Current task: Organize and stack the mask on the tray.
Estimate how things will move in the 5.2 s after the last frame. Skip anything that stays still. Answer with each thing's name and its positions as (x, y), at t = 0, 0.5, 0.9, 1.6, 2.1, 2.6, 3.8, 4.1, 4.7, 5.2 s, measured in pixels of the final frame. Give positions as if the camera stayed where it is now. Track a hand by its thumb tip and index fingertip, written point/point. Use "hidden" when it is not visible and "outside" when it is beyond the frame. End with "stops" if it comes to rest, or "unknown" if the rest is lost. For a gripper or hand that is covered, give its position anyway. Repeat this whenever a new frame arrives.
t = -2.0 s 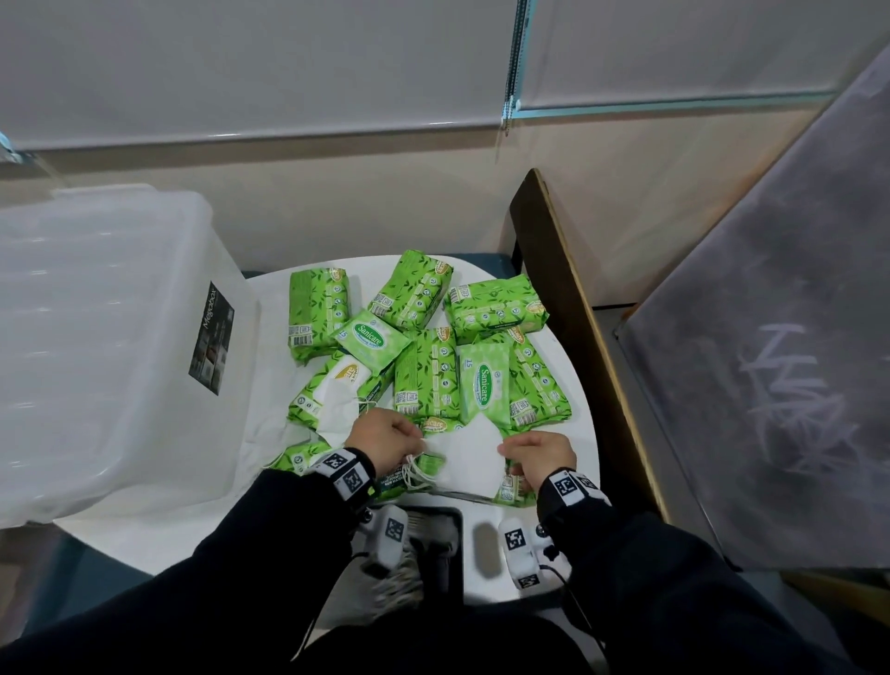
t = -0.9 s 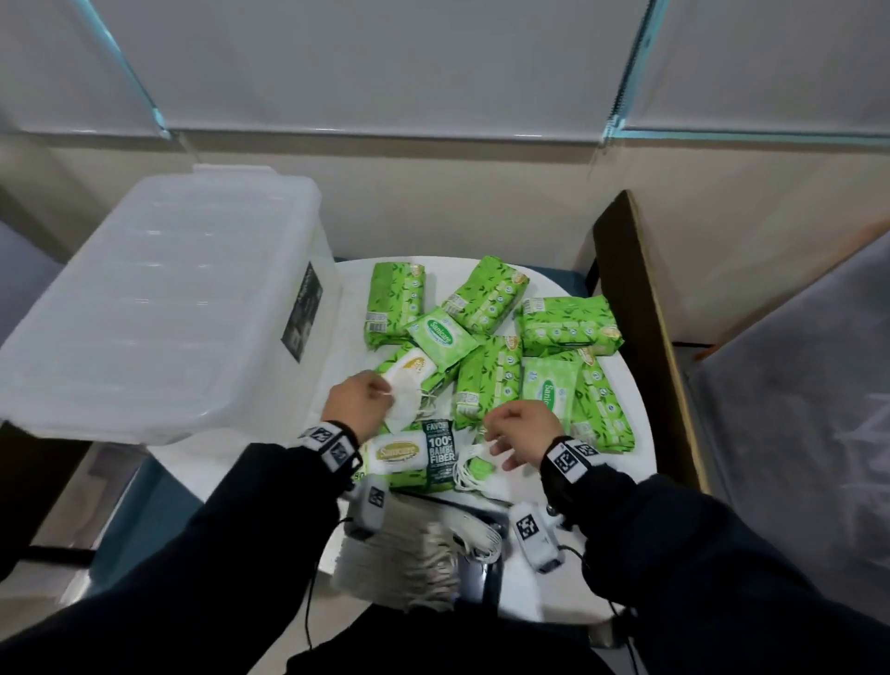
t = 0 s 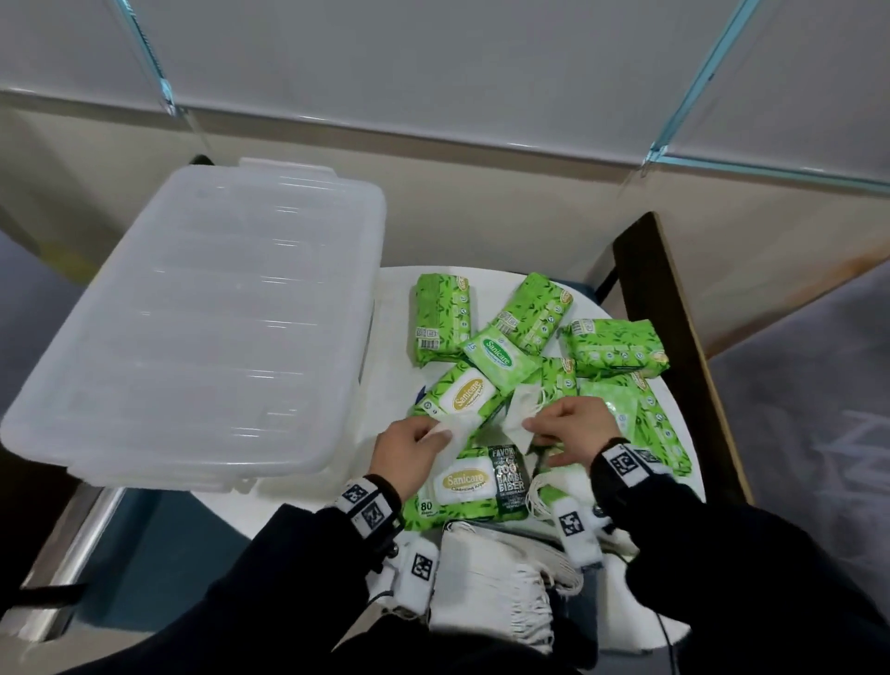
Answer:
stack of white masks: (563, 486) (563, 486) (563, 486) (563, 486) (563, 486) (563, 486) (563, 486) (563, 486) (563, 486) (573, 506)
white face mask: (523, 415) (586, 435) (594, 424) (586, 438) (658, 435) (723, 442) (689, 476) (685, 464) (612, 499) (608, 502)
white face mask: (453, 433) (469, 426) (469, 418) (455, 422) (587, 409) (708, 469) (673, 491) (673, 469) (603, 502) (600, 504)
left hand: (447, 434)/(444, 439) (476, 396)/(470, 403) (459, 389)/(462, 372) (468, 416)/(453, 407) (582, 400)/(566, 402) (703, 460)/(698, 448) (670, 450)/(649, 456) (623, 467)/(616, 459) (564, 497)/(553, 497) (559, 513)/(539, 508)
right hand: (525, 427)/(542, 428) (598, 432)/(609, 428) (609, 431)/(614, 421) (604, 484)/(597, 424) (653, 426)/(663, 433) (731, 439)/(712, 454) (705, 476)/(703, 471) (716, 466)/(719, 459) (632, 498)/(638, 494) (623, 496)/(634, 492)

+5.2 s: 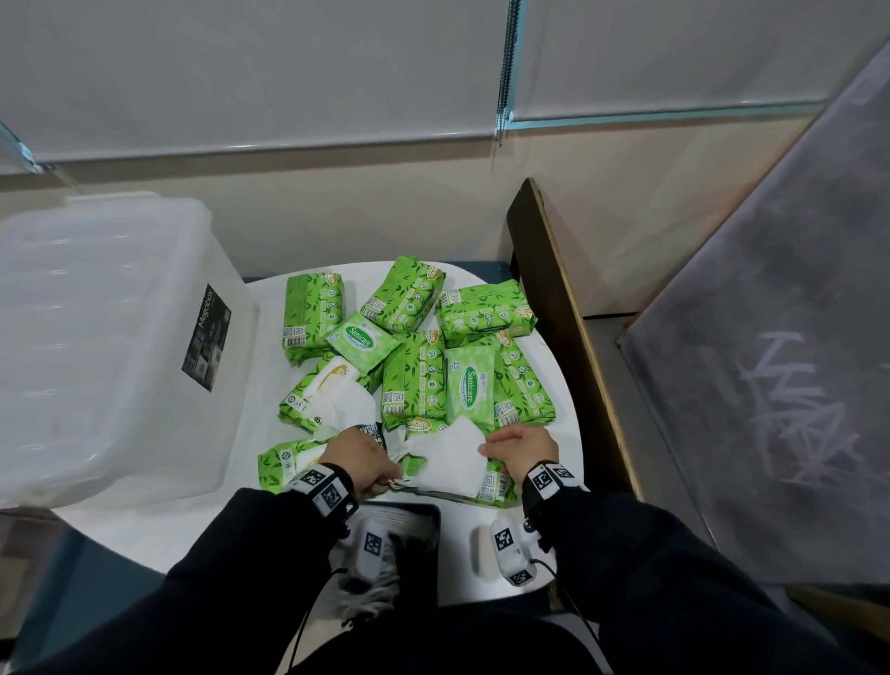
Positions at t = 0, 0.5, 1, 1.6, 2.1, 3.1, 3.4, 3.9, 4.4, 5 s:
stack of white masks: (448, 470) (447, 465) (457, 434) (453, 450) (459, 457) (459, 457) (459, 457) (455, 448) (452, 430) (452, 423)
white face mask: (348, 405) (348, 405) (348, 405) (349, 402) (308, 388) (439, 419) (455, 442) hidden hidden hidden
left hand: (403, 475)/(387, 474) (429, 456)/(421, 432) (437, 436)/(431, 414) (352, 420)/(340, 387) (308, 384)/(316, 383) (394, 427)/(389, 432) (415, 451)/(399, 464) (447, 464)/(429, 412) (437, 436)/(432, 427) (446, 443)/(441, 408)
right hand: (476, 449)/(487, 443) (462, 454)/(467, 435) (476, 435)/(476, 411) (459, 416)/(467, 395) (337, 397)/(347, 355) (476, 414)/(486, 416) (489, 437)/(495, 436) (474, 441)/(485, 436) (474, 446)/(473, 414) (453, 439)/(451, 419)

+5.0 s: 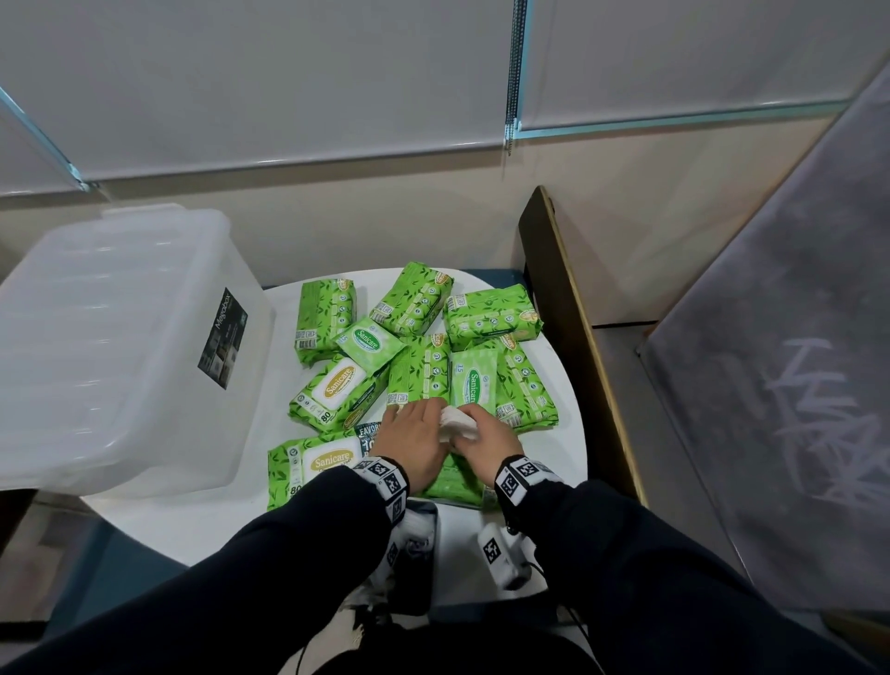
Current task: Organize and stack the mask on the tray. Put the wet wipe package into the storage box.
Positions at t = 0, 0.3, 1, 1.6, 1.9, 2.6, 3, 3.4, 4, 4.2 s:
stack of white masks: (456, 425) (455, 425) (433, 528) hidden hidden hidden hidden hidden hidden hidden
dark rectangular tray: (399, 560) (399, 560) (399, 560) (389, 539) (441, 530) (420, 516) stops
translucent plastic storage box: (139, 373) (139, 373) (139, 373) (139, 373) (139, 373) (139, 373) (142, 378) (122, 363) (136, 388) (112, 389)
translucent plastic box lid: (100, 338) (100, 338) (100, 338) (100, 338) (100, 338) (100, 338) (104, 336) (103, 322) (156, 344) (152, 347)
left hand: (446, 442)/(441, 408) (431, 438)/(438, 395) (385, 545)/(377, 557) (300, 519)/(294, 532) (361, 517)/(355, 533) (54, 393)/(44, 384) outside outside outside outside
right hand: (452, 438)/(451, 419) (452, 429)/(451, 434) (401, 532)/(409, 518) (431, 539)/(432, 543) (487, 512)/(483, 532) (255, 403)/(258, 397) (127, 398)/(166, 366) (76, 406)/(104, 413) (209, 319)/(251, 301) (208, 296)/(233, 303)

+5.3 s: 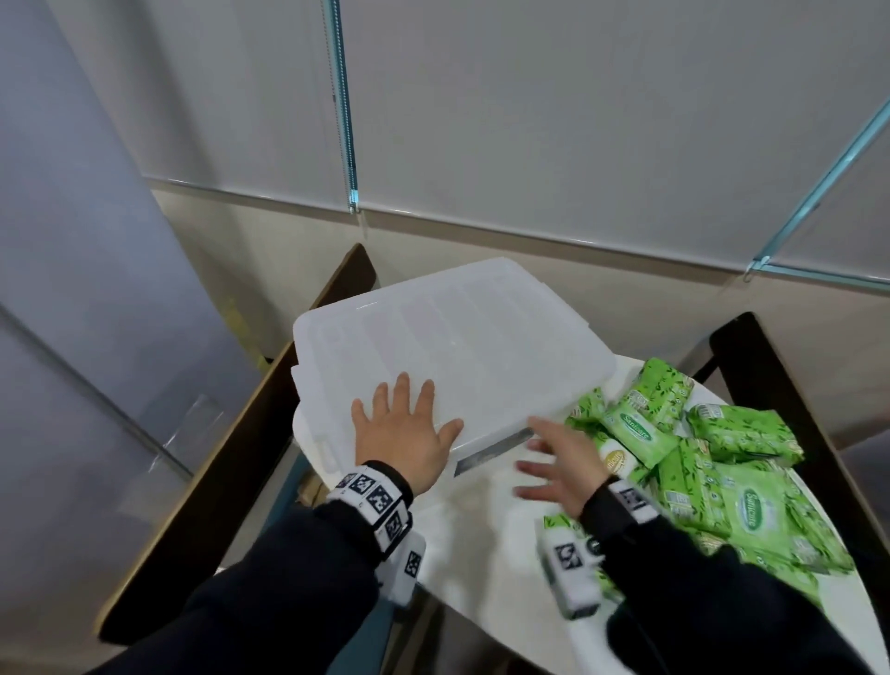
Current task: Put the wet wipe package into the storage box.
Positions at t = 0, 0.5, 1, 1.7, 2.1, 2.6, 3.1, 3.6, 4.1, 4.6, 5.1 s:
translucent plastic storage box: (452, 397) (418, 419) (420, 393) stops
translucent plastic box lid: (448, 355) (426, 372) (418, 369) (529, 394) stops
green Sanicare wet wipe package: (609, 457) (609, 457) (609, 457) (609, 457) (609, 457) (609, 457) (616, 461) (623, 465) (626, 450) (703, 447) (759, 390)
green Sanicare wet wipe package: (688, 484) (688, 484) (688, 484) (688, 484) (688, 484) (688, 484) (688, 484) (688, 484) (686, 464) (767, 481) outside
left hand: (457, 420)/(428, 384) (311, 384)/(280, 348) (310, 364)/(304, 382) (564, 416)/(534, 414) (507, 533)/(502, 495) (475, 457)/(497, 424) (784, 542)/(788, 481) (644, 490)/(606, 441) (654, 486)/(596, 425) (729, 418)/(707, 450) (776, 386)/(768, 380)
right hand: (526, 420)/(531, 430) (517, 387)/(542, 370) (530, 456)/(524, 451) (535, 471)/(521, 487) (535, 420)/(546, 395) (562, 414)/(558, 405) (768, 522)/(765, 516) (779, 538)/(780, 531) (663, 485)/(724, 464) (801, 479)/(755, 477) outside/(860, 394)

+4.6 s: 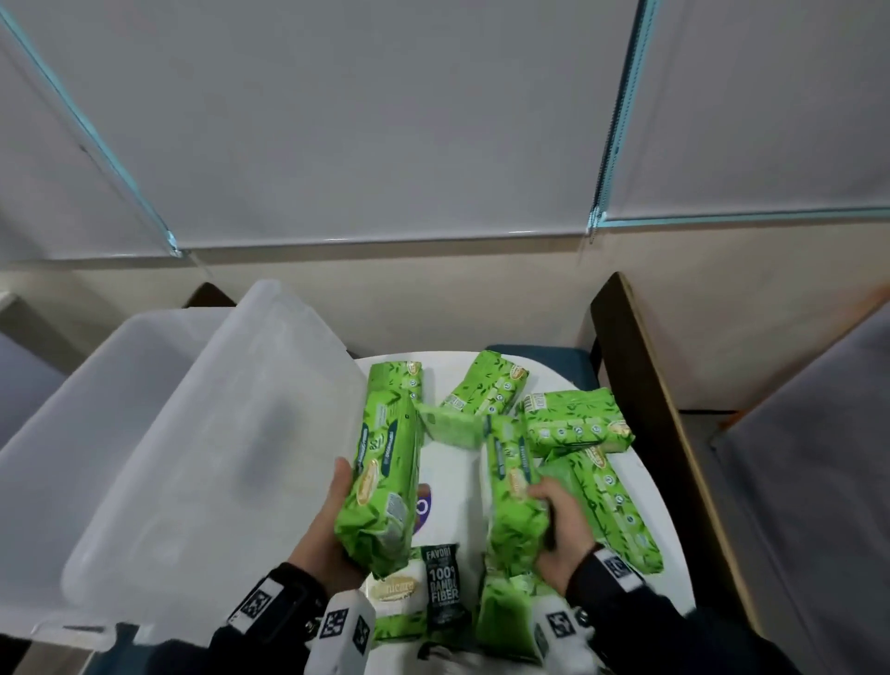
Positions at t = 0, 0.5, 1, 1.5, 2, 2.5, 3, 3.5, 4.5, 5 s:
green Sanicare wet wipe package: (380, 483) (319, 430) (96, 302) (199, 397) (236, 447) (237, 419) (194, 380) stops
green Sanicare wet wipe package: (512, 494) (473, 444) (234, 373) (207, 367) (181, 367) (194, 394) (152, 369) (3, 293) (250, 405) (139, 416)
green Sanicare wet wipe package: (395, 383) (395, 383) (395, 383) (395, 383) (395, 383) (395, 383) (395, 383) (395, 383) (383, 399) (291, 333)
left hand: (361, 454)/(417, 477) (313, 430)/(349, 413) (98, 301)/(87, 272) (193, 390)/(195, 399) (207, 443)/(264, 397) (228, 428)/(233, 387) (191, 308)/(201, 307) outside/(52, 261) (243, 408)/(252, 389) (105, 317)/(116, 230)
right hand: (518, 494)/(507, 489) (505, 440)/(462, 409) (226, 369)/(228, 353) (209, 347)/(206, 340) (185, 346)/(181, 343) (187, 373)/(199, 370) (122, 363)/(173, 362) (193, 259)/(221, 262) (363, 419)/(405, 409) (296, 342)/(310, 332)

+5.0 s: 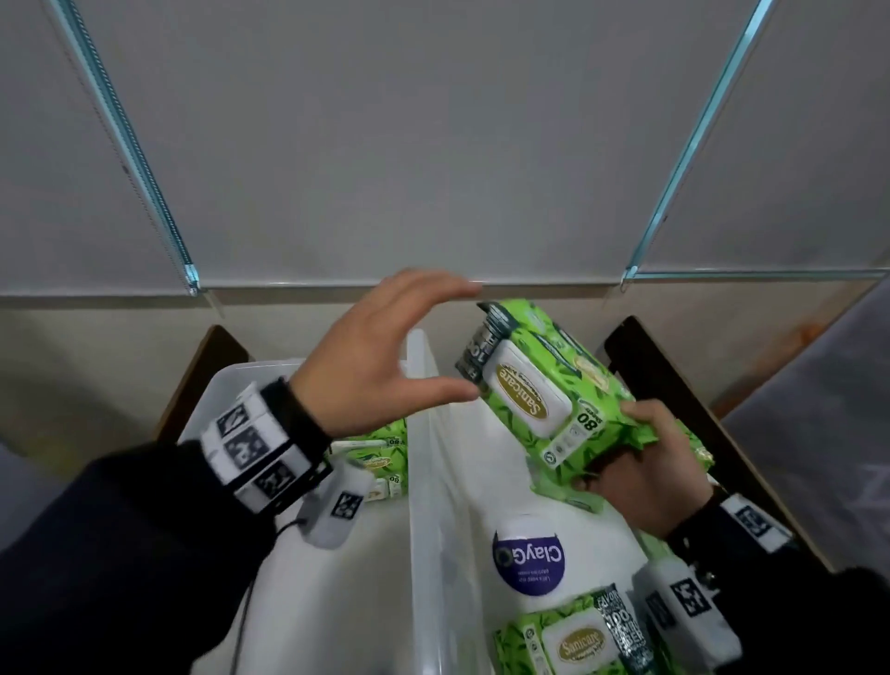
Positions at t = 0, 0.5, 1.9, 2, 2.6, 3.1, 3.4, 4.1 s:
green Sanicare wet wipe package: (549, 390) (350, 375) (387, 544) (387, 544) hidden hidden hidden hidden
green Sanicare wet wipe package: (711, 634) (711, 634) (711, 634) (711, 634) (711, 634) (740, 645) (719, 615) (707, 509)
green Sanicare wet wipe package: (722, 522) (722, 522) (722, 522) (722, 522) (722, 522) (708, 530) (732, 526) (780, 524)
left hand: (479, 387)/(474, 293) (359, 393)/(333, 330) (555, 355)/(544, 336) (716, 426)/(682, 393) (651, 597)/(626, 557) outside/(741, 599) (713, 647)/(711, 561) (698, 475)/(676, 482)
right hand: (617, 401)/(565, 388) (540, 391)/(520, 380) (580, 470)/(576, 465) (616, 468)/(611, 463) (741, 547)/(744, 541) (710, 539)/(741, 535) (733, 527)/(762, 530) (838, 495)/(767, 494)

